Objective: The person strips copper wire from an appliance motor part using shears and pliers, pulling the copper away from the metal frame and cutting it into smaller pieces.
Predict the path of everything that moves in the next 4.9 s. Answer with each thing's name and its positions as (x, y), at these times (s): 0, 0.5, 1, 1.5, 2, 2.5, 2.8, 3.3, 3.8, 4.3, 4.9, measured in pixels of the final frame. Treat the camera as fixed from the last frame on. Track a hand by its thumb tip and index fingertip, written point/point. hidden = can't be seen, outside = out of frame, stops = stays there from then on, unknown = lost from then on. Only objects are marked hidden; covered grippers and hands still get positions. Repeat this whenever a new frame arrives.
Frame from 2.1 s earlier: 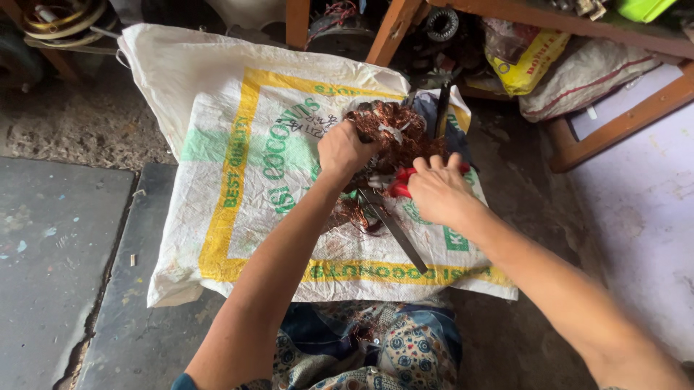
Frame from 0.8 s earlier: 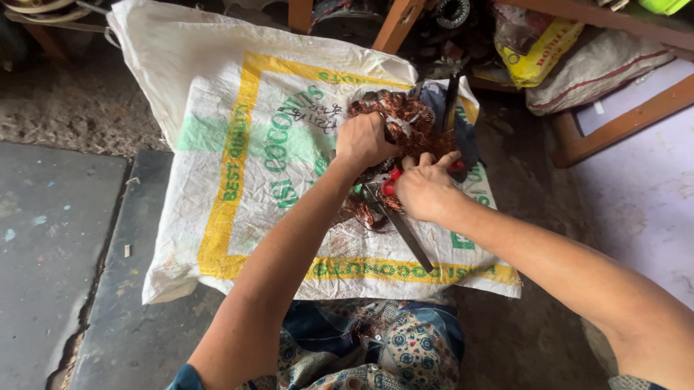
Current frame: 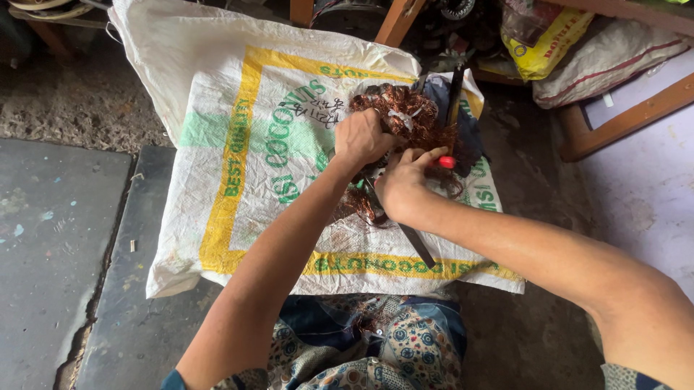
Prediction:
ring-shaped motor stator with copper windings: (371, 155) (372, 155) (361, 156) (367, 158) (374, 156) (369, 155) (360, 155) (352, 151) (361, 157) (360, 159) (356, 154)
red-handled pliers: (410, 173) (403, 178) (400, 190) (404, 189) (407, 177) (402, 185) (397, 188) (395, 186) (402, 187) (379, 177) (396, 192)
left hand: (403, 143)/(375, 133) (402, 148)/(373, 133) (391, 165)/(382, 140) (398, 163)/(378, 141) (395, 149)/(376, 135) (395, 156)/(375, 136) (389, 161)/(382, 143) (376, 147)/(369, 131) (388, 158)/(366, 137) (383, 143)/(368, 131) (382, 157)/(373, 142)
right hand: (409, 205)/(411, 178) (430, 188)/(421, 191) (416, 191)/(414, 188) (429, 206)/(425, 196) (401, 202)/(401, 185) (419, 196)/(414, 193) (426, 203)/(418, 196) (385, 205)/(400, 189) (431, 207)/(428, 202) (402, 187)/(407, 188) (401, 208)/(414, 202)

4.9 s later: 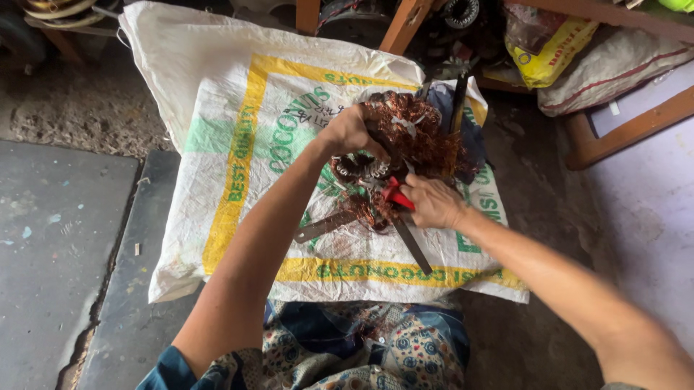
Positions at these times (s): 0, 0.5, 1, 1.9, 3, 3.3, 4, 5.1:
red-handled pliers: (399, 194) (401, 191) (406, 186) (402, 189) (425, 205) (417, 190) (401, 174) (401, 183)
left hand: (385, 159)/(377, 144) (390, 155)/(379, 132) (393, 163)/(370, 141) (390, 159)/(377, 143) (382, 144)/(357, 129) (386, 150)/(360, 130) (389, 147)/(365, 127) (387, 155)/(372, 137)
right hand: (404, 210)/(417, 204) (407, 201)/(404, 192) (419, 200)/(410, 201) (406, 215)/(420, 209) (416, 217)/(414, 216) (436, 212)/(436, 209) (410, 219)/(404, 190) (436, 197)/(425, 190)

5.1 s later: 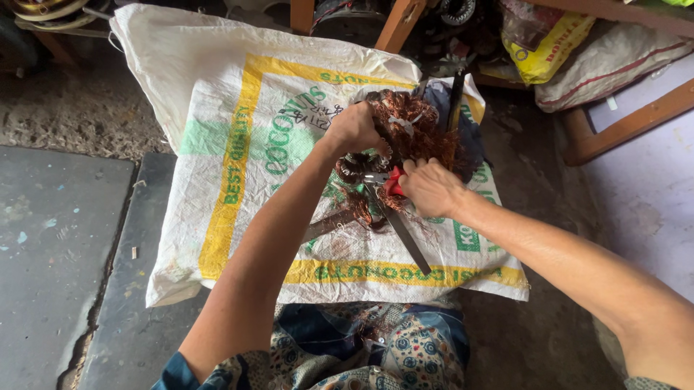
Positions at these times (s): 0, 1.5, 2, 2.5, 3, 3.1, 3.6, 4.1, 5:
red-handled pliers: (399, 182) (387, 175) (386, 180) (395, 187) (401, 183) (405, 182) (387, 177) (394, 185) (420, 192)
left hand: (385, 154)/(369, 135) (381, 158)/(362, 132) (379, 151)/(366, 138) (369, 151)/(365, 134) (377, 157)/(365, 138) (379, 157)/(363, 135) (378, 156)/(361, 133) (377, 159)/(369, 136) (380, 150)/(365, 129)
right hand: (434, 196)/(424, 189) (410, 186)/(414, 184) (413, 190)/(407, 185) (416, 196)/(405, 189) (434, 200)/(420, 184) (440, 204)/(422, 188) (415, 187)/(416, 189) (425, 197)/(408, 186) (447, 215)/(440, 214)

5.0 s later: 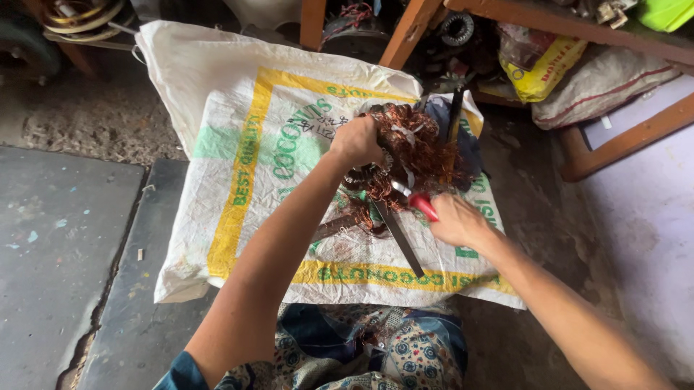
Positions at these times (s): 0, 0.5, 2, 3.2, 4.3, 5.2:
red-handled pliers: (422, 204) (396, 192) (406, 196) (400, 188) (402, 203) (403, 197)
left hand: (384, 163)/(370, 144) (391, 169)/(372, 141) (388, 168)/(380, 147) (372, 158)/(360, 140) (368, 151)/(372, 140) (368, 147)/(366, 144)
right hand: (447, 226)/(441, 225) (421, 213)/(418, 209) (439, 208)/(431, 205) (423, 211)/(416, 199) (415, 205)/(415, 205) (426, 213)/(421, 210)

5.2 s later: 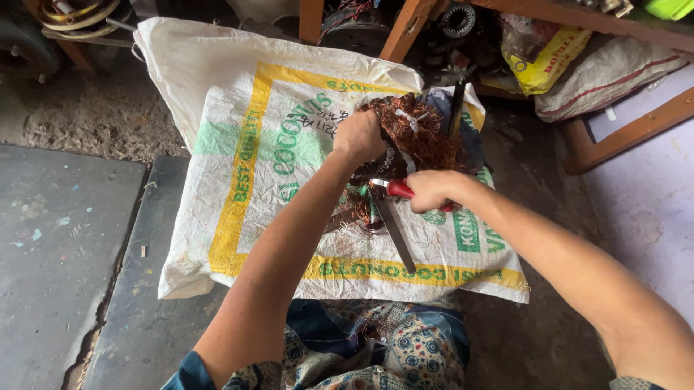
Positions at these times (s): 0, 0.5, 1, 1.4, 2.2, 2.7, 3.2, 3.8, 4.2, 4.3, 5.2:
ring-shaped motor stator with copper windings: (371, 160) (365, 160) (358, 157) (359, 153) (365, 156) (369, 158) (356, 158) (350, 154) (365, 159) (368, 161) (361, 159)
red-handled pliers: (404, 190) (389, 181) (425, 201) (427, 203) (406, 182) (399, 170) (403, 191) (406, 186) (406, 178) (403, 179) (405, 197)
left hand: (368, 139)/(366, 135) (372, 141)/(370, 135) (357, 143)/(362, 136) (359, 142)/(357, 136) (364, 138)/(359, 129) (375, 142)/(368, 133) (360, 152)/(363, 142) (350, 145)/(346, 138) (362, 146)/(359, 139) (366, 148)/(363, 141) (369, 158)/(363, 127)
right hand: (428, 206)/(423, 203) (408, 194)/(397, 184) (444, 213)/(440, 217) (442, 218)/(436, 218) (434, 210)/(431, 201) (411, 189)/(410, 174) (436, 205)/(422, 190) (426, 201)/(429, 199) (415, 197)/(427, 192) (412, 196)/(425, 189) (421, 203)/(418, 186)

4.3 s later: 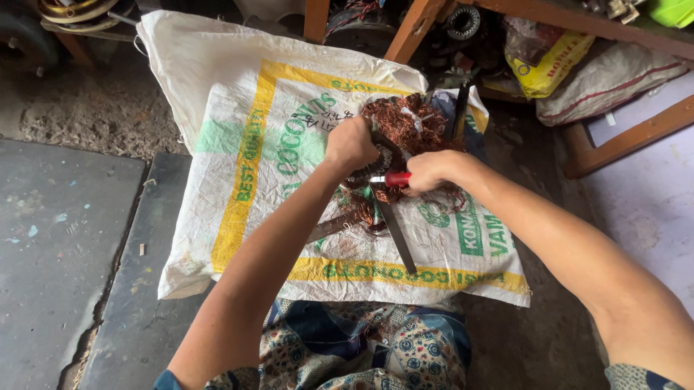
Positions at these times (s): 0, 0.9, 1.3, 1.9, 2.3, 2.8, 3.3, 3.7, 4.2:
ring-shaped motor stator with copper windings: (367, 160) (360, 158) (358, 156) (370, 158) (368, 158) (369, 159) (370, 159) (357, 159) (345, 153)
red-handled pliers: (401, 179) (403, 196) (407, 194) (422, 181) (418, 181) (414, 179) (415, 193) (398, 199) (432, 171)
left hand: (365, 148)/(362, 140) (367, 157)/(362, 126) (354, 145)/(351, 132) (365, 144)/(365, 135) (361, 142)/(363, 133) (363, 144)/(365, 132) (366, 148)/(367, 140) (358, 153)/(363, 143) (338, 143)/(335, 138)
right hand: (410, 196)/(423, 188) (420, 203)/(417, 186) (435, 203)/(420, 184) (449, 194)/(445, 198) (438, 191)/(428, 196) (434, 197)/(432, 193) (409, 201)/(411, 204) (419, 219)/(412, 206) (425, 194)/(428, 187)

